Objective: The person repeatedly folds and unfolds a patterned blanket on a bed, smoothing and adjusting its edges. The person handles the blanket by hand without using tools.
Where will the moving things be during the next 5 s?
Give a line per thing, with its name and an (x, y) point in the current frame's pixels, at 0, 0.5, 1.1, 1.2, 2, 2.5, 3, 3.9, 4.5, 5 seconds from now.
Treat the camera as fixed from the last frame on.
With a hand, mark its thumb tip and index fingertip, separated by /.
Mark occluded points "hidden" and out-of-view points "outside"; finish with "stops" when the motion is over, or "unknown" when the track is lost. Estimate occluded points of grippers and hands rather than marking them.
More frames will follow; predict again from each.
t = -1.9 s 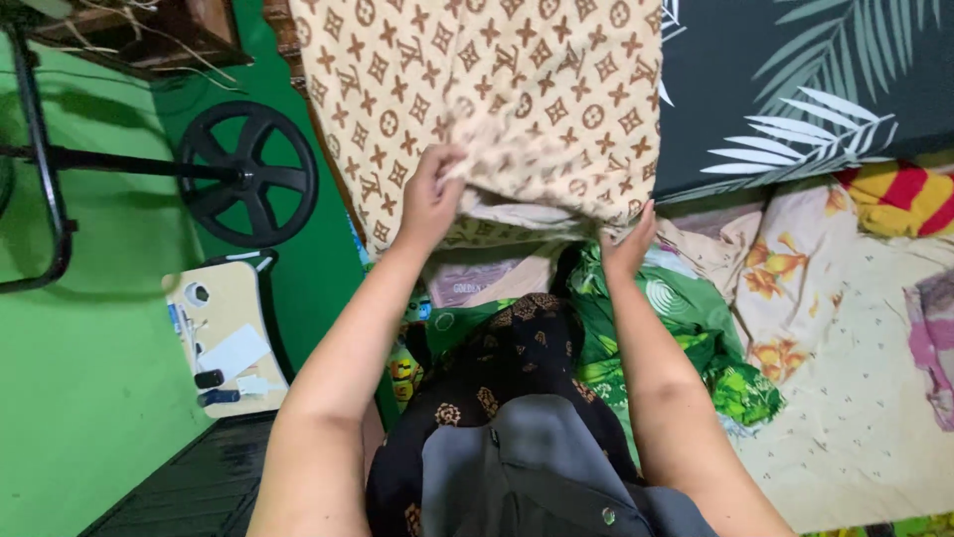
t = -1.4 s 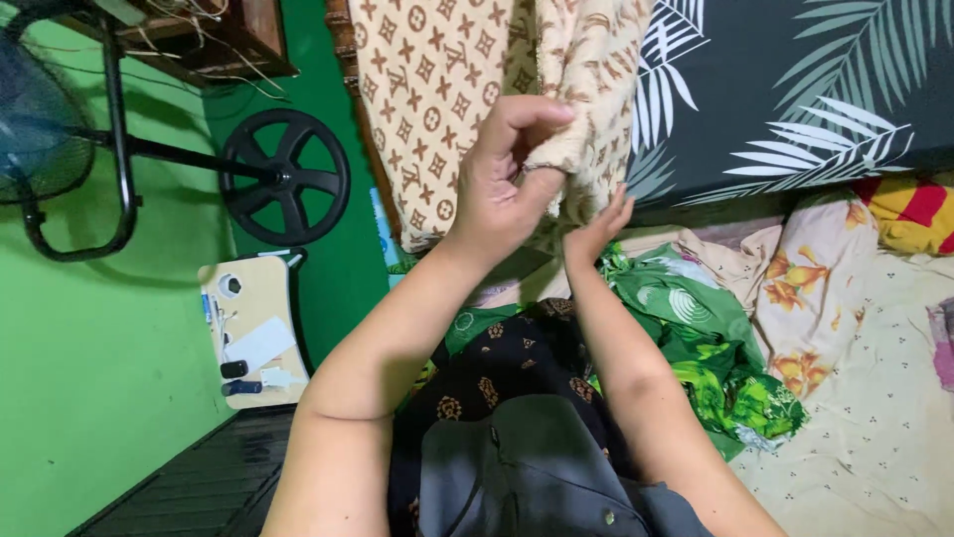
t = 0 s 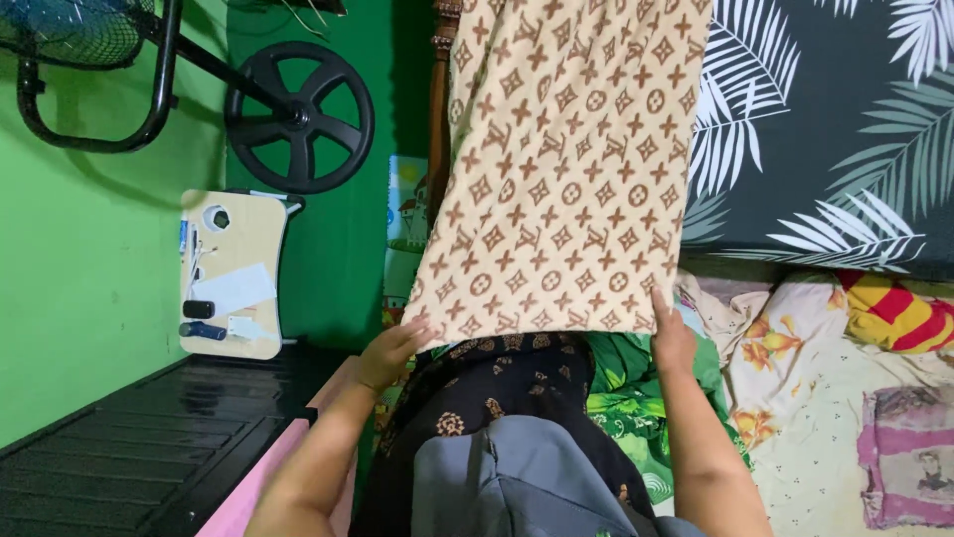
beige blanket with brown monogram pattern: (574, 104) (576, 110) (571, 31) (572, 34) (557, 24) outside outside outside outside outside
left hand: (415, 337)/(439, 328) (460, 272)/(462, 251) (456, 236)/(458, 214) (438, 231)/(442, 208) (331, 219)/(344, 190) (406, 28)/(425, 10) outside outside outside outside
right hand: (663, 327)/(655, 289) (631, 297)/(632, 277) (598, 264)/(604, 236) (601, 264)/(610, 238) (550, 240)/(568, 218) (524, 202)/(551, 202) (538, 175)/(554, 179) (463, 90)/(479, 98) (476, 148)/(481, 150) (450, 196)/(458, 195)

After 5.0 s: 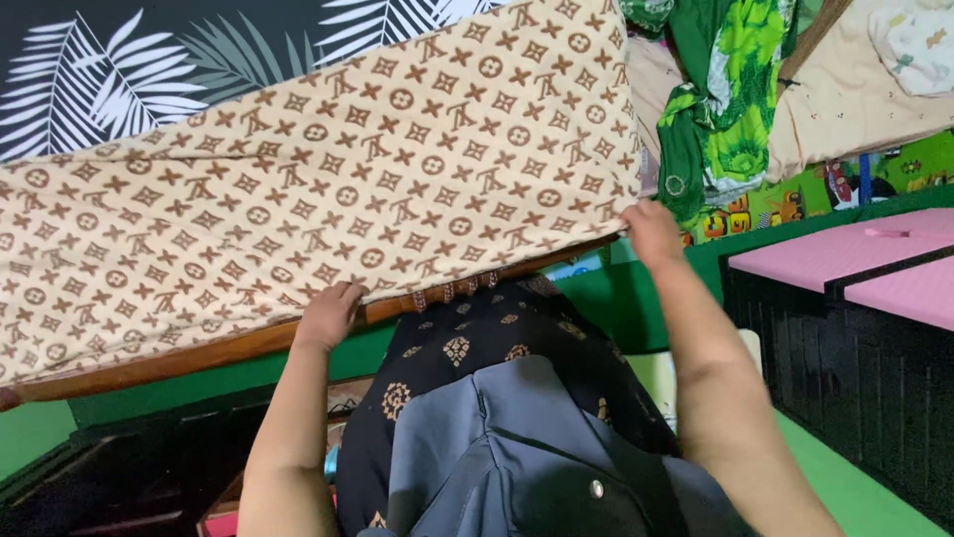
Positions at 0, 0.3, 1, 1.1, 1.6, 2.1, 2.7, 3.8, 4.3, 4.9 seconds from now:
beige blanket with brown monogram pattern: (291, 201) (307, 196) (308, 194) (304, 187) (297, 204) (313, 205) (285, 205) (295, 207) (247, 230) (183, 224)
left hand: (359, 302)/(361, 294) (353, 309)/(353, 291) (241, 244)/(247, 224) (262, 261)/(270, 240) (335, 322)/(346, 295) (339, 314)/(338, 303) (370, 231)/(377, 213) (315, 248)/(311, 232) (200, 320)/(206, 311) (165, 323)/(166, 315)
right hand: (629, 228)/(628, 221) (621, 234)/(609, 240) outside (794, 22)/(772, 16) (650, 218)/(639, 225) (658, 210)/(664, 199) (642, 95)/(639, 81) (550, 34)/(542, 3) (472, 113)/(467, 98) (346, 263)/(350, 255)

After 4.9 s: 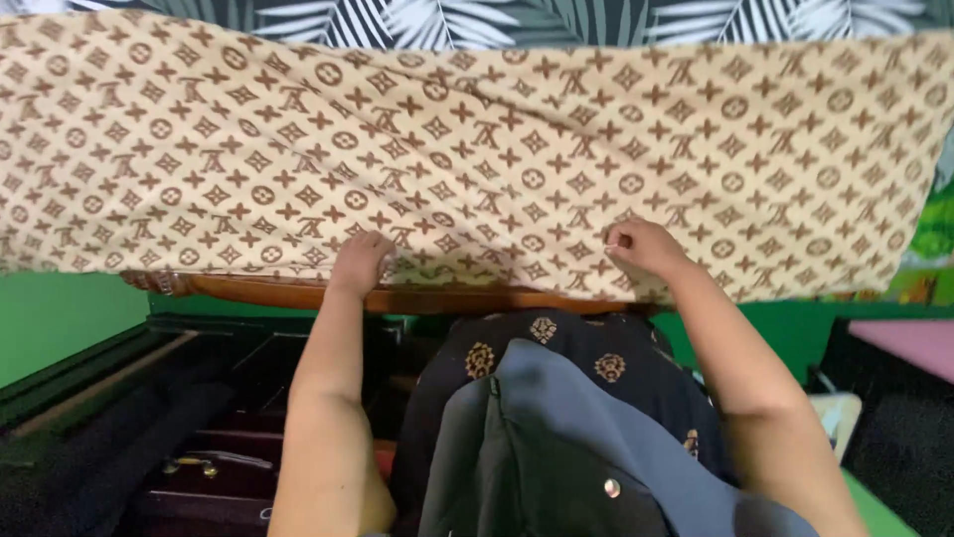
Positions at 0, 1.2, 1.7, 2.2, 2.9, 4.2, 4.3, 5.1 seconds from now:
beige blanket with brown monogram pattern: (447, 164) (424, 167) (430, 181) (439, 168) (439, 162) (381, 158) (381, 165) (359, 139)
left hand: (386, 259)/(389, 251) (361, 278)/(381, 272) (387, 127)/(397, 113) (442, 74)/(441, 56) (504, 55)/(500, 51) (337, 65)/(335, 66) (345, 72)/(351, 69) (260, 19)/(260, 30)
right hand: (610, 253)/(613, 245) (622, 266)/(614, 259) (615, 92)/(614, 76) (589, 77)/(589, 69) (679, 76)/(682, 64) (513, 28)/(515, 24) (522, 19)/(524, 18) (508, 11)/(516, 12)

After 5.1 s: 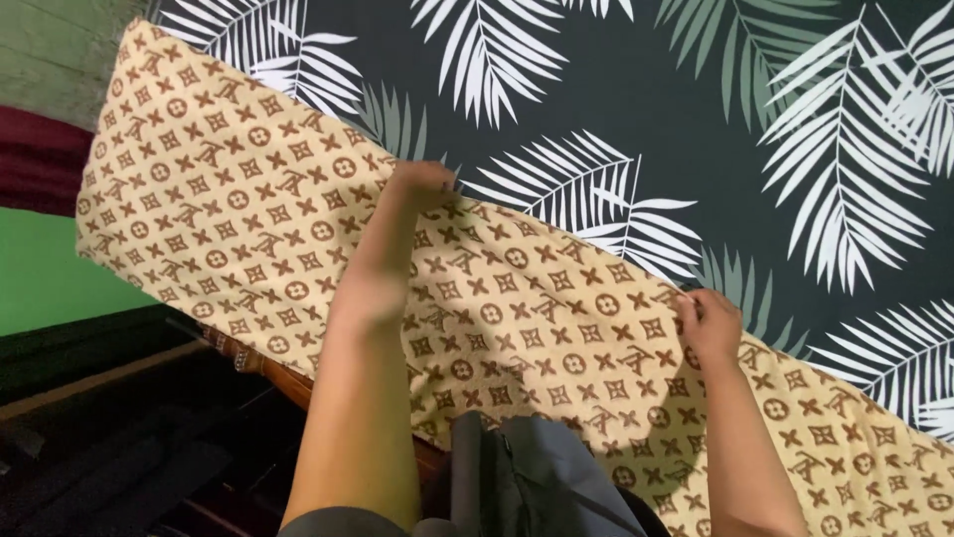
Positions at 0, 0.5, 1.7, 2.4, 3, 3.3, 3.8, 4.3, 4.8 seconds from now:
beige blanket with brown monogram pattern: (492, 328) (489, 325) (481, 295) (470, 281) (527, 322) (546, 337) (577, 351) (655, 382) (693, 367)
left hand: (455, 188)/(447, 190) (432, 194)/(426, 191) (405, 157)/(392, 156) (414, 143)/(398, 135) (550, 273)/(565, 249) (597, 292)/(615, 260) (742, 352)/(736, 326) (825, 361)/(802, 349) (861, 391)/(852, 377)
right hand: (682, 297)/(688, 300) (688, 296)/(693, 300) (694, 281)/(705, 281) (607, 227)/(616, 236) (736, 331)/(742, 311) (803, 366)/(810, 361) (922, 441)/(933, 422) outside outside

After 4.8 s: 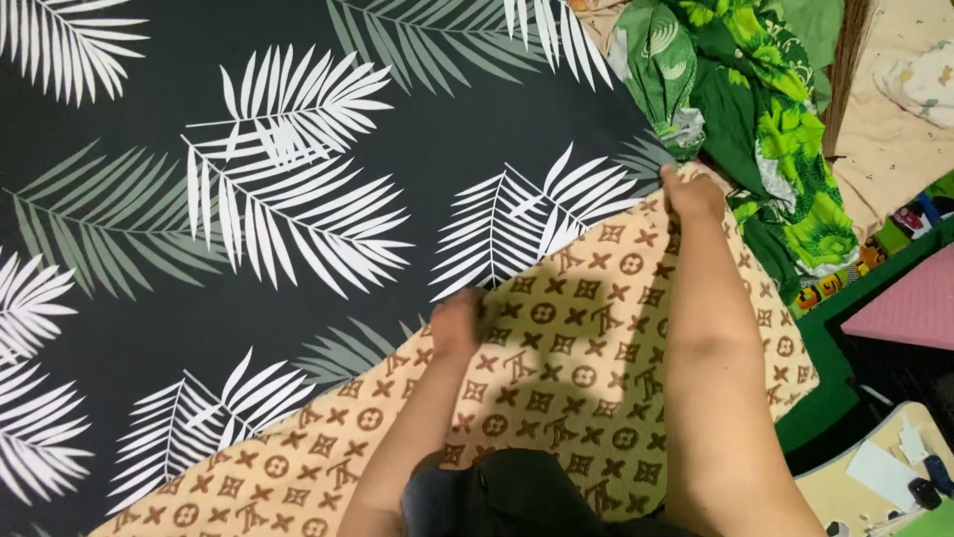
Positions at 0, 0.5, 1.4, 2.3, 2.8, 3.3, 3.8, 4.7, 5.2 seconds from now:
beige blanket with brown monogram pattern: (365, 455) (383, 441) (380, 516) outside outside outside outside outside outside
left hand: (492, 306)/(484, 299) (503, 295)/(493, 294) (519, 476)/(528, 441) outside outside outside outside outside outside
right hand: (663, 169)/(693, 179) (725, 154)/(720, 156) (684, 379)/(701, 358) outside outside (591, 532)/(584, 526) outside outside outside

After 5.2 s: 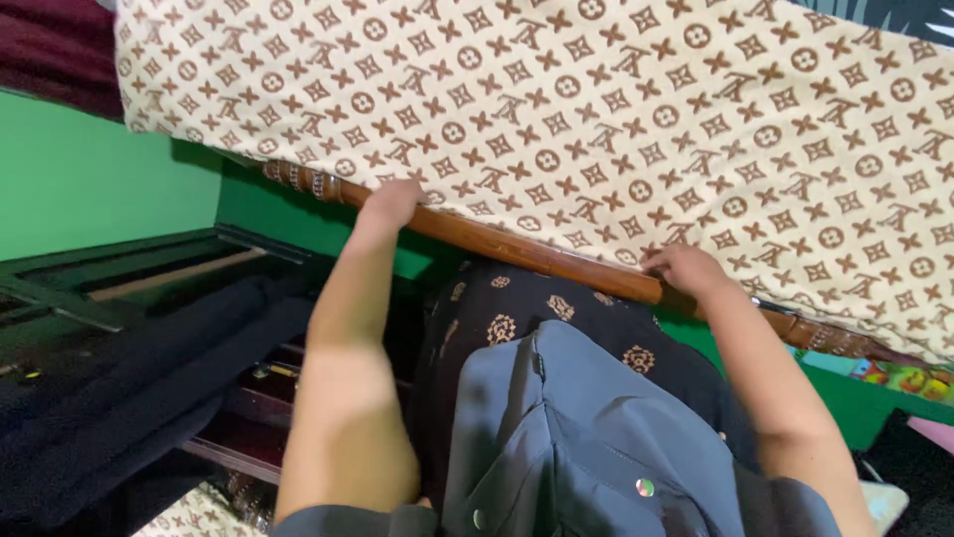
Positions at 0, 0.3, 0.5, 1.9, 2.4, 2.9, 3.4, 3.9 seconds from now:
beige blanket with brown monogram pattern: (559, 127) (553, 115) (539, 109) (453, 64) (380, 72) (341, 59) (342, 36) (461, 78)
left hand: (409, 195)/(417, 204) (415, 198)/(429, 196) (372, 182)/(392, 169) (161, 110)/(179, 128) (142, 110)/(169, 122) (121, 95)/(130, 112) (131, 90)/(97, 97) (177, 66)/(152, 44)
right hand: (667, 270)/(645, 268) (663, 259)/(643, 257) (625, 237)/(609, 230) (344, 40)/(342, 33) outside outside outside outside

